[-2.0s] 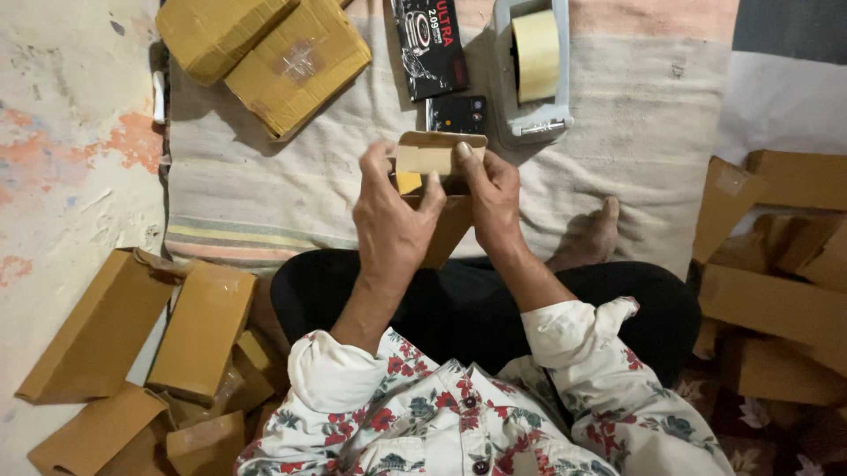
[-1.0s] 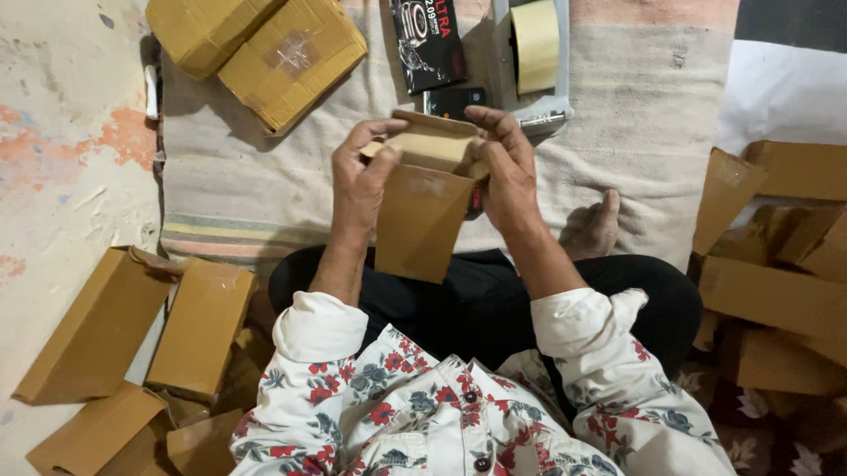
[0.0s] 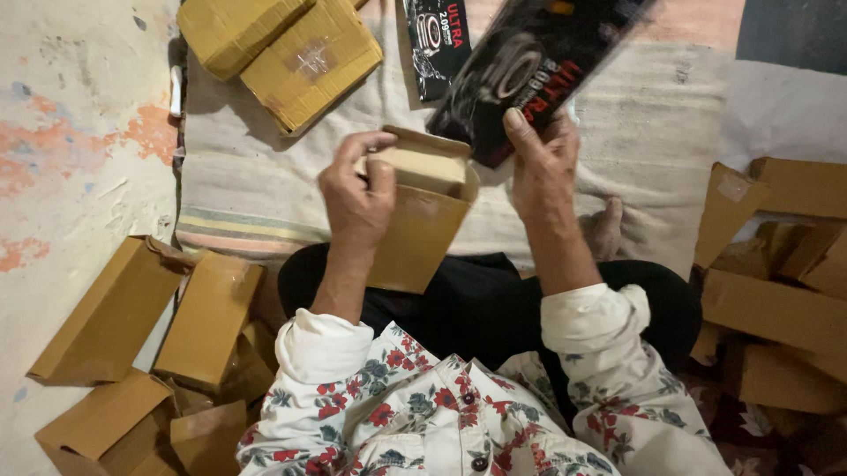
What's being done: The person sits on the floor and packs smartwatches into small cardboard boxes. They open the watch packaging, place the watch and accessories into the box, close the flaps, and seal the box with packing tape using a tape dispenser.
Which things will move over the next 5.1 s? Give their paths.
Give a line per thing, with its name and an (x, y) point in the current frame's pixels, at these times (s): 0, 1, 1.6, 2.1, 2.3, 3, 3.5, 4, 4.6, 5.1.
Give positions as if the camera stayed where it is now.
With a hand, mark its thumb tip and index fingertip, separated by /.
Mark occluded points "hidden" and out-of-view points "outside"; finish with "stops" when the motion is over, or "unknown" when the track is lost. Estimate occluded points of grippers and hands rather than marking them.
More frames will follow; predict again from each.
small brown cardboard box: (413, 212) (416, 222) (408, 215) (449, 255) (456, 234) (426, 188) (426, 205) (428, 209) (428, 218) (460, 260)
black ULTRA smartwatch package: (536, 69) (431, 165) (407, 155) (425, 182) (432, 192) (426, 150) (431, 142) (437, 151) hidden hidden
left hand: (375, 156)/(384, 135) (422, 160)/(400, 151) (415, 192)/(358, 128) (483, 243)/(398, 186) (494, 244)/(400, 181) (461, 185)/(371, 137) (433, 168)/(400, 123) (401, 135)/(398, 106) (427, 159)/(414, 150) (499, 212)/(504, 174)
right hand: (508, 123)/(516, 104) (471, 134)/(480, 99) (437, 168)/(432, 153) (438, 224)/(440, 210) (451, 201)/(457, 187) (446, 185)/(467, 132) (459, 167)/(474, 133) (477, 150)/(468, 146) (467, 157)/(452, 156) (585, 143)/(600, 133)

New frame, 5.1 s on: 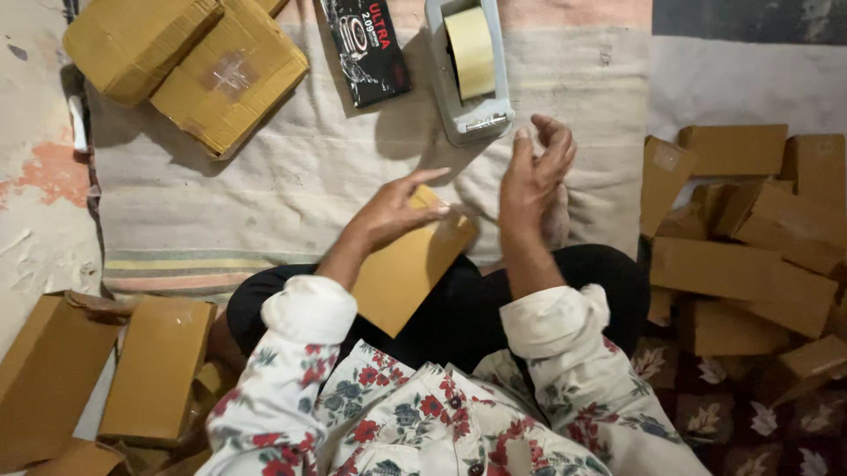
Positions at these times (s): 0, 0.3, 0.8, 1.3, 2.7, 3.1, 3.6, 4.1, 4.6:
small brown cardboard box: (410, 262) (452, 235) (461, 220) (461, 221) (381, 207) (392, 209) (416, 218) (390, 220) (412, 171)
left hand: (442, 209)/(442, 172) (468, 180)/(474, 150) (480, 171)/(479, 136) (492, 171)/(478, 149) (390, 208)/(331, 166) (401, 217)/(357, 173) (405, 231)/(400, 195) (398, 210)/(353, 191) (381, 167)/(332, 148)
right hand: (513, 134)/(525, 123) (488, 98)/(496, 114) (502, 125)/(501, 145) (506, 156)/(506, 172) (411, 203)/(423, 225) (402, 198)/(421, 221) (416, 218)/(425, 228) (428, 226)/(436, 235) (467, 170)/(467, 179)

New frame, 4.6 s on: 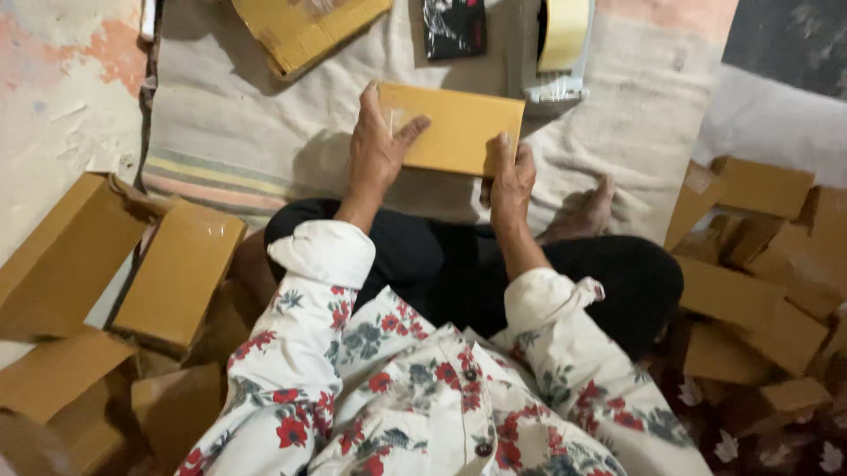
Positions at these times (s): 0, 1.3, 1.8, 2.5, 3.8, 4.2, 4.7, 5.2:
small brown cardboard box: (450, 130) (421, 100) (414, 103) (418, 104) (421, 138) (411, 125) (421, 142) (463, 238)
left hand: (425, 116)/(378, 87) (431, 77)/(392, 73) (426, 76)/(392, 72) (404, 74)/(392, 77) (412, 106)/(388, 89) (391, 86)/(358, 89) (371, 78)/(372, 107) (465, 216)/(406, 174)
right hand: (504, 141)/(497, 153) (451, 89)/(470, 91) (437, 85)/(458, 90) (441, 82)/(458, 86) (432, 129)/(447, 96) (428, 129)/(467, 95) (464, 116)/(487, 117) (491, 212)/(510, 201)

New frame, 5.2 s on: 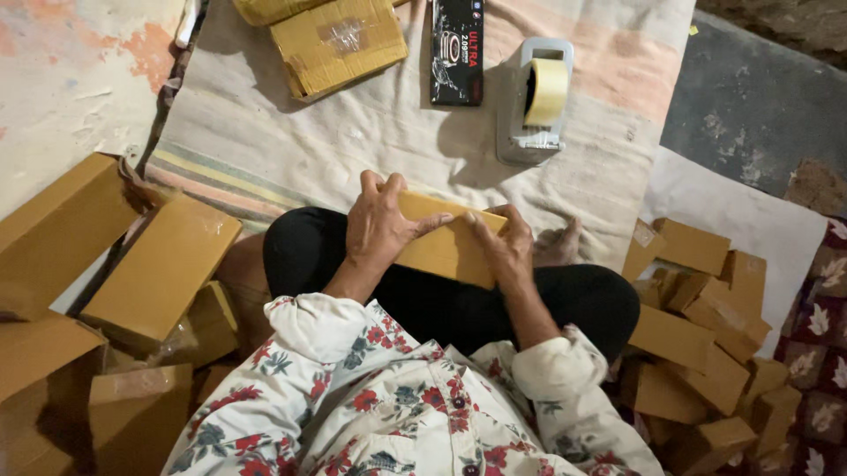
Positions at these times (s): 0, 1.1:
small brown cardboard box: (445, 239) (713, 285)
left hand: (448, 221)/(398, 183) (423, 232)/(411, 220)
right hand: (468, 222)/(481, 218) (661, 240)/(665, 230)

